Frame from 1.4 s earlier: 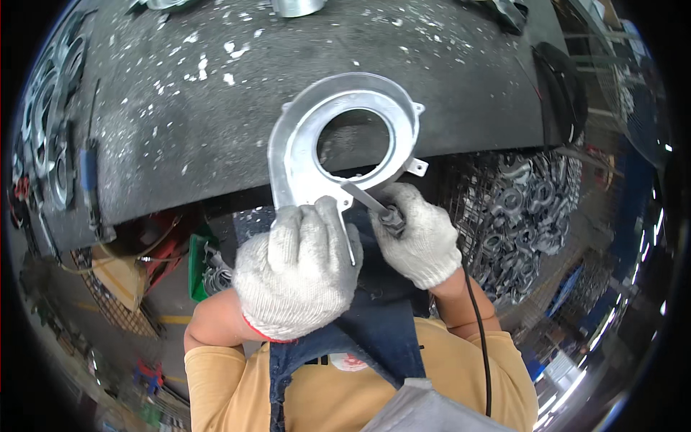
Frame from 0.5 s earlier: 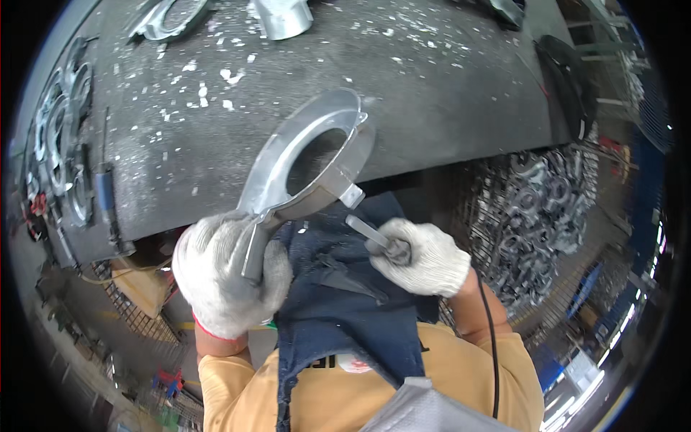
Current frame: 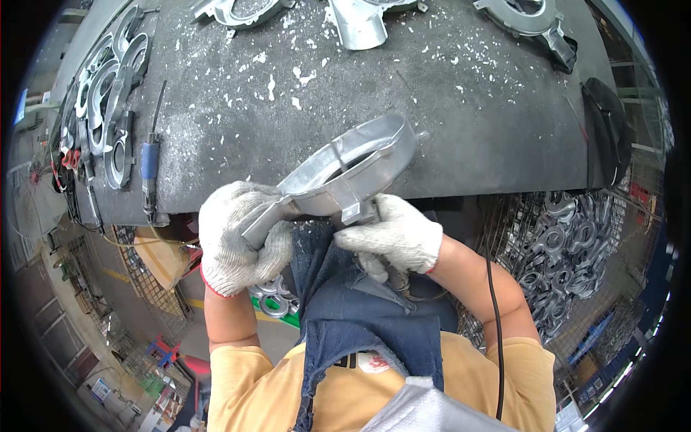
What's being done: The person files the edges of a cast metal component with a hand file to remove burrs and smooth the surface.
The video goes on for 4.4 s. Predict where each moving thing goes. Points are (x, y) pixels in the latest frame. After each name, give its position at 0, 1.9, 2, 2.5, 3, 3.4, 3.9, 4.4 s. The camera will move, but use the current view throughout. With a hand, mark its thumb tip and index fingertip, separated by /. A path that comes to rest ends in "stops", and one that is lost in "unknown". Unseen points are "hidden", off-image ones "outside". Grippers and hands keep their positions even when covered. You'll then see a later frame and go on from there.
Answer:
cast metal ring housing: (340, 173) (218, 274) (232, 291) hidden hidden hidden hidden hidden
cast metal ring housing: (362, 16) (362, 16) (362, 16) (362, 16) (326, 107) (316, 142) (299, 153) (305, 156)
pneumatic hand file with black hose: (369, 221) (485, 215) (484, 188) (514, 124) (497, 145) (458, 207) (441, 223) (440, 231)
left hand: (275, 229)/(286, 212) (195, 304)/(199, 302) (219, 306)/(225, 313) (242, 182)/(245, 168) (372, 191)/(377, 170) (326, 203)/(320, 182) (319, 237)/(320, 216) (324, 243)/(320, 227)
right hand: (338, 243)/(339, 232) (543, 208)/(463, 135) (458, 197)/(472, 147) (486, 153)/(501, 122) (476, 189)/(482, 141) (474, 244)/(458, 208) (475, 256)/(447, 223) (465, 269)/(447, 226)

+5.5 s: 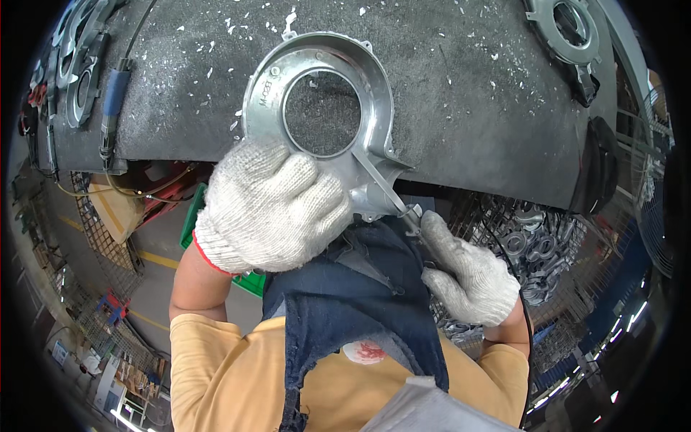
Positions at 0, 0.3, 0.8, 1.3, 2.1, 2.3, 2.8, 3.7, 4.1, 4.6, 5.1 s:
cast metal ring housing: (325, 121) (324, 126) (328, 119) (327, 116) (325, 115) (327, 113) (328, 116) (352, 122) (355, 125) (327, 117) (332, 127)
pneumatic hand file with black hose: (413, 220) (412, 220) (387, 206) (370, 181) (386, 129) (386, 123) (390, 125) (438, 161) (435, 171) (458, 186) (415, 183)
left hand: (316, 225)/(326, 209) (312, 219)/(320, 204) (317, 178)/(272, 68) (314, 175)/(270, 68) (316, 172)/(270, 70) (315, 175)/(274, 70) (312, 173)/(273, 72) (347, 195)/(312, 164) (357, 200)/(325, 176) (346, 196)/(321, 185) (336, 198)/(306, 210)
right hand: (428, 277)/(426, 215) (427, 278)/(425, 219) (426, 251)/(395, 216) (403, 239)/(376, 190) (423, 185)/(403, 131) (422, 186)/(405, 133) (425, 187)/(411, 139) (463, 230)/(462, 157) (452, 230)/(459, 154) (446, 237)/(470, 172) (393, 210)/(409, 179)

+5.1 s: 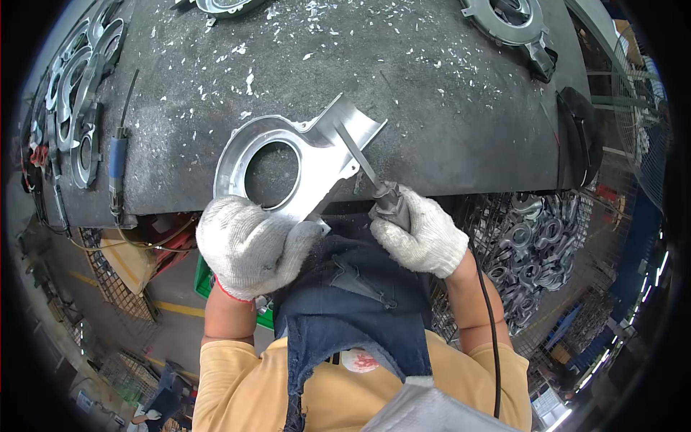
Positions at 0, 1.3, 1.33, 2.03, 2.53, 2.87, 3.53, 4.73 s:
cast metal ring housing: (294, 167) (297, 182) (296, 186) (318, 184) (312, 188) (307, 186) (296, 180) (301, 170)
pneumatic hand file with black hose: (388, 200) (386, 208) (385, 211) (412, 196) (411, 197) (393, 214) (367, 211) (414, 236)
left hand: (313, 225)/(288, 239) (296, 242)/(283, 247) (295, 244)/(282, 247) (358, 234)/(339, 255) (351, 242)/(327, 261) (343, 247)/(320, 258) (315, 265)/(280, 227) (304, 241)/(290, 221)
right hand: (371, 228)/(383, 197) (381, 218)/(386, 186) (380, 222)/(384, 191) (406, 198)/(417, 170) (405, 207)/(410, 182) (381, 230)/(382, 209) (355, 224)/(355, 202) (416, 239)/(409, 229)

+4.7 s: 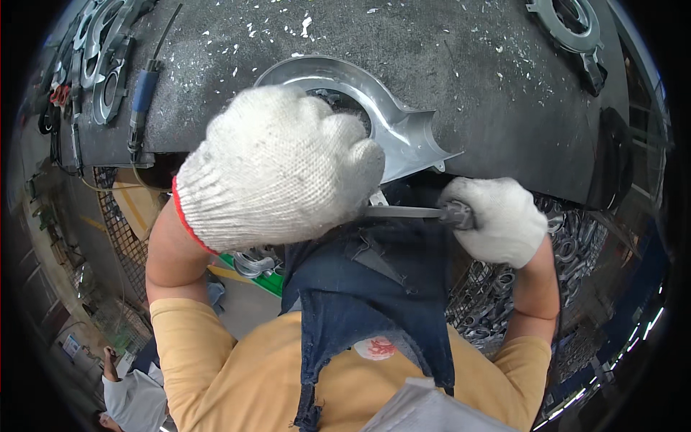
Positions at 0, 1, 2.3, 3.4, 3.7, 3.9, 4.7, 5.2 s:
cast metal ring housing: (351, 119) (359, 125) (368, 115) (356, 119) (355, 115) (350, 116) (372, 114) (368, 107)
pneumatic hand file with black hose: (451, 215) (411, 228) (426, 200) (429, 206) (431, 205) (426, 211) (451, 215) (433, 193)
left hand: (339, 198)/(331, 171) (368, 206)/(342, 175) (383, 203)/(372, 189) (403, 207)/(380, 197) (401, 203)/(368, 200) (391, 211)/(357, 199) (365, 224)/(353, 153) (331, 191)/(322, 150)
right hand: (453, 219)/(447, 206) (396, 244)/(395, 221) (406, 210)/(413, 195) (414, 202)/(420, 187) (417, 200)/(421, 186) (407, 222)/(407, 205) (423, 238)/(423, 223) (406, 213)/(410, 197)

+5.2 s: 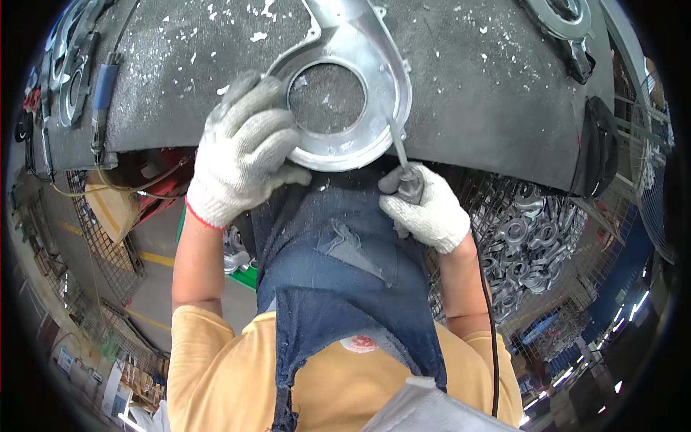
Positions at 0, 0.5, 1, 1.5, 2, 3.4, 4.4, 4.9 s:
cast metal ring housing: (337, 91) (339, 111) (345, 113) (345, 118) (347, 117) (367, 104) (339, 73) (346, 75)
pneumatic hand file with black hose: (409, 180) (420, 206) (405, 207) (426, 184) (407, 199) (438, 226) (402, 198) (441, 172)
left hand: (299, 183)/(288, 139) (313, 218)/(312, 182) (320, 217)/(333, 181) (332, 230)/(329, 187) (346, 206)/(325, 155) (344, 198)/(360, 159) (390, 175)/(346, 157) (397, 156)/(374, 139)
right hand: (380, 202)/(384, 185) (382, 218)/(391, 195) (379, 202)/(391, 174) (387, 194)/(403, 171) (394, 187)/(400, 164) (426, 242)/(421, 222) (378, 230)/(376, 197) (406, 178)/(416, 163)

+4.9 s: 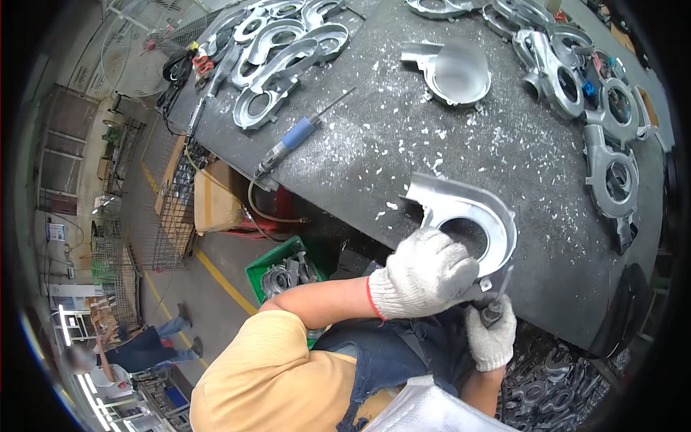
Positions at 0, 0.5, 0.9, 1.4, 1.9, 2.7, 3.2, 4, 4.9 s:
cast metal ring housing: (464, 227) (454, 224) (461, 239) (461, 240) (457, 241) (457, 244) (463, 241) (467, 254) (480, 267)
pneumatic hand file with black hose: (493, 311) (487, 316) (455, 321) (462, 323) (457, 328) (465, 324) (483, 328) (472, 328) (473, 359)
left hand: (473, 286)/(466, 271) (426, 273)/(444, 262) (436, 296)/(453, 284) (443, 304)/(458, 286) (441, 304)/(452, 286) (450, 309)/(454, 292) (415, 286)/(432, 250) (428, 264)/(435, 245) (427, 279)/(458, 259)
right hand: (469, 308)/(479, 300) (461, 317)/(472, 305) (433, 328)/(440, 308) (439, 322)/(451, 306) (435, 339)/(442, 319) (444, 324)/(457, 308) (463, 320)/(476, 310) (453, 327)/(462, 318) (475, 368)/(476, 355)

